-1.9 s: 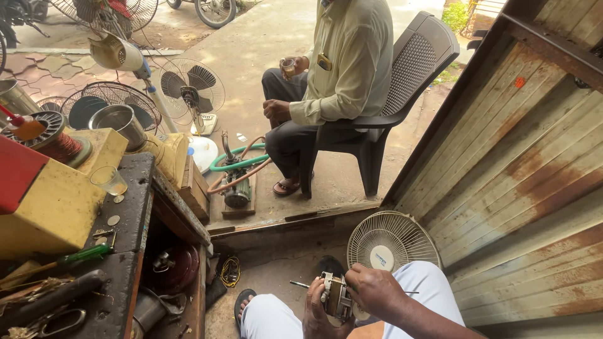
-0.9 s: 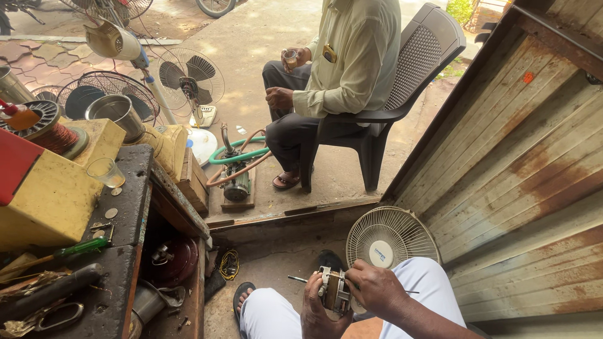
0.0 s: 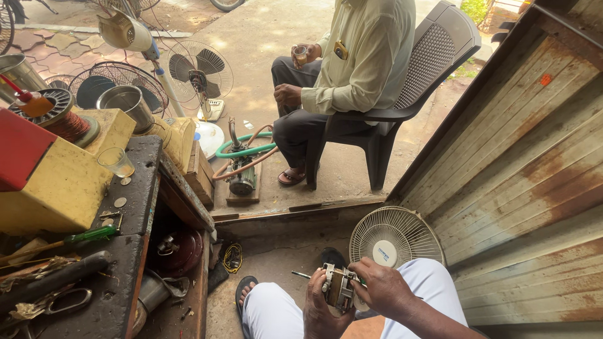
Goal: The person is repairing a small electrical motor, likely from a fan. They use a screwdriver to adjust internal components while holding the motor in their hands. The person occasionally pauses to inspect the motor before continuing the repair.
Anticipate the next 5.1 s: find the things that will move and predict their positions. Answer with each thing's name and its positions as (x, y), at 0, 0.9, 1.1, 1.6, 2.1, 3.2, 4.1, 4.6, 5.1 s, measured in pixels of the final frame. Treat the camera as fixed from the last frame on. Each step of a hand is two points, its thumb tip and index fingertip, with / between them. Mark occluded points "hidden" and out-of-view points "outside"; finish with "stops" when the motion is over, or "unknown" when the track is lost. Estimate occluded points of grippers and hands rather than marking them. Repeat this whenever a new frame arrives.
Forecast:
small green-handled screwdriver: (364, 283) (407, 291) (409, 291) (366, 287) hidden (362, 284) stops
right hand: (351, 284)/(351, 270) (350, 286)/(346, 274) (351, 284)/(351, 278) (356, 285)/(360, 282) (352, 286)/(351, 275) (354, 285)/(357, 279) stops

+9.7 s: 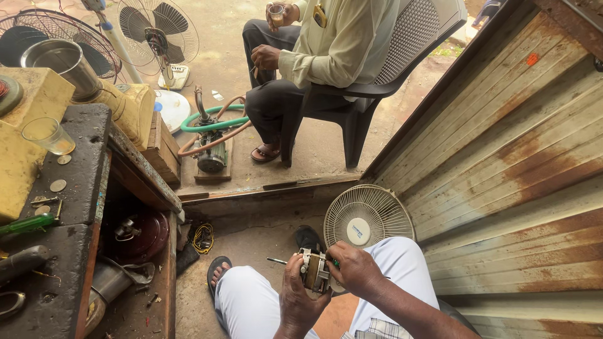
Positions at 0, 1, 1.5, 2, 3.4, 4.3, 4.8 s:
small metal fan motor with cream gearbox: (316, 271) (316, 271) (315, 271) (315, 270) (310, 271) (311, 263) (301, 269)
small green-handled screwdriver: (337, 264) (373, 203) (396, 161) (386, 172) hidden (332, 251) (327, 250)
left hand: (330, 290)/(302, 258) (328, 290)/(293, 259) (328, 289)/(293, 258) (329, 288)/(295, 258) (329, 287)/(296, 257) (324, 280)/(291, 253) (316, 284)/(278, 261)
right hand: (328, 264)/(332, 260) (335, 243)/(332, 232) (417, 128)/(395, 109) (396, 141)/(378, 132) (317, 262)/(315, 255) (322, 255)/(326, 249) (318, 255)/(321, 248)

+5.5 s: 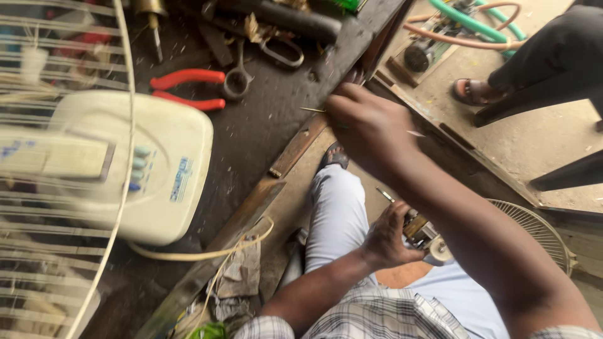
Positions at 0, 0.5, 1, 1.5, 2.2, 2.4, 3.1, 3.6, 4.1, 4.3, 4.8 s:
small metal fan motor with cream gearbox: (422, 234) (400, 227) (433, 222) (450, 226) (483, 239) (494, 245) (454, 195) (439, 192) (445, 193) stops
small green-handled screwdriver: (411, 133) (457, 159) (567, 281) (519, 301) (517, 304) (515, 326) (522, 272) (559, 309) (486, 229) (486, 229) (481, 215)
long brass-coloured motor screw: (314, 110) (290, 85) stops
left hand: (424, 253)/(410, 205) (415, 246)/(399, 209) (418, 230)/(424, 205) (441, 242)/(432, 198) (484, 275)/(456, 212) (496, 276)/(489, 229) (422, 184)/(466, 180) (414, 174)/(450, 175) (424, 177)/(454, 179) (429, 180)/(457, 185) (430, 180)/(451, 181)
right hand: (334, 118)/(340, 114) (375, 138)/(376, 103) (534, 260)/(562, 239) (466, 290)/(529, 256) (533, 287)/(498, 238) (537, 274)/(485, 261) (502, 263)/(536, 231) (538, 309)/(577, 301) (480, 243)/(500, 225) (478, 239)/(496, 221) (474, 234)/(489, 219)

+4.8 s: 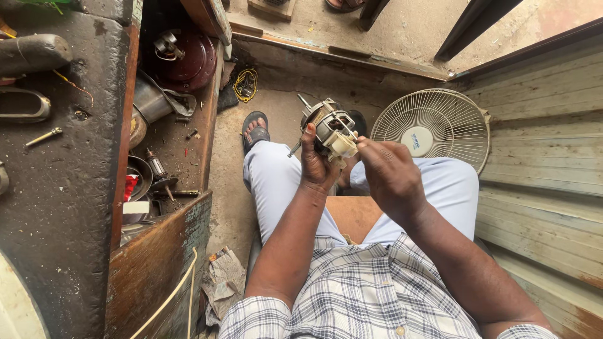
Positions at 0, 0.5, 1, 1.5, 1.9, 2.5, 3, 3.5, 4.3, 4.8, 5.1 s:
small metal fan motor with cream gearbox: (332, 129) (332, 126) (335, 128) (334, 128) (333, 128) (340, 130) (338, 131) (341, 131) (354, 131) (347, 130) (348, 129)
small green-handled screwdriver: (356, 140) (364, 143) (372, 135) (376, 131) (380, 136) (386, 138) (376, 139) (377, 141) (395, 144) (391, 139) (388, 136)
left hand: (308, 126)/(332, 112) (311, 124)/(333, 110) (317, 125)/(330, 110) (317, 126)/(332, 113) (314, 124)/(328, 108) (319, 125)/(334, 112) (317, 124)/(332, 108) (321, 122)/(337, 108) (336, 119)/(352, 107) (330, 116)/(346, 108) (327, 116)/(345, 107)
right hand: (362, 159)/(361, 142) (360, 152)/(367, 141) (378, 140)/(391, 117) (385, 136)/(394, 120) (379, 146)/(390, 128) (384, 148)/(399, 129) (380, 149)/(386, 138) (378, 156)/(385, 143) (391, 151)/(408, 132) (383, 147)/(402, 123) (387, 144)/(402, 124)

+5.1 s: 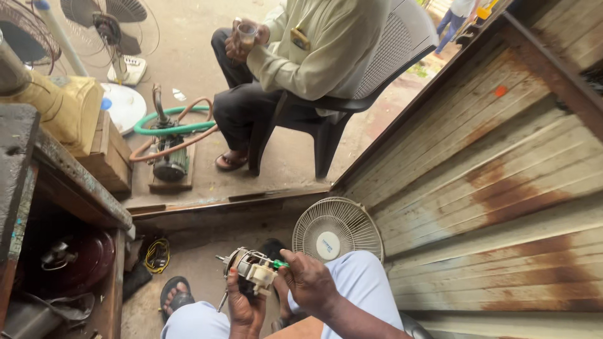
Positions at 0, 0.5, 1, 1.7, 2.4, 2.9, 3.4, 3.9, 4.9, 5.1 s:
small green-handled screwdriver: (279, 265) (276, 259) (283, 258) (280, 259) (277, 257) (280, 257) (283, 258) (297, 249) stops
left hand: (229, 266)/(245, 252) (228, 266)/(242, 253) (234, 264)/(248, 254) (235, 265)/(251, 255) (230, 263)/(244, 250) (233, 264)/(249, 252) (231, 258)/(246, 249) (234, 251)/(246, 243) (241, 252)/(252, 245) (242, 251)/(253, 244)
right hand: (283, 271)/(284, 251) (276, 267)/(279, 247) (280, 264)/(286, 245) (280, 263)/(282, 251) (277, 265)/(282, 242) (282, 267)/(281, 247) (293, 256)/(294, 243) (305, 245)/(298, 249) (298, 252)/(290, 252) (299, 250)/(291, 251)

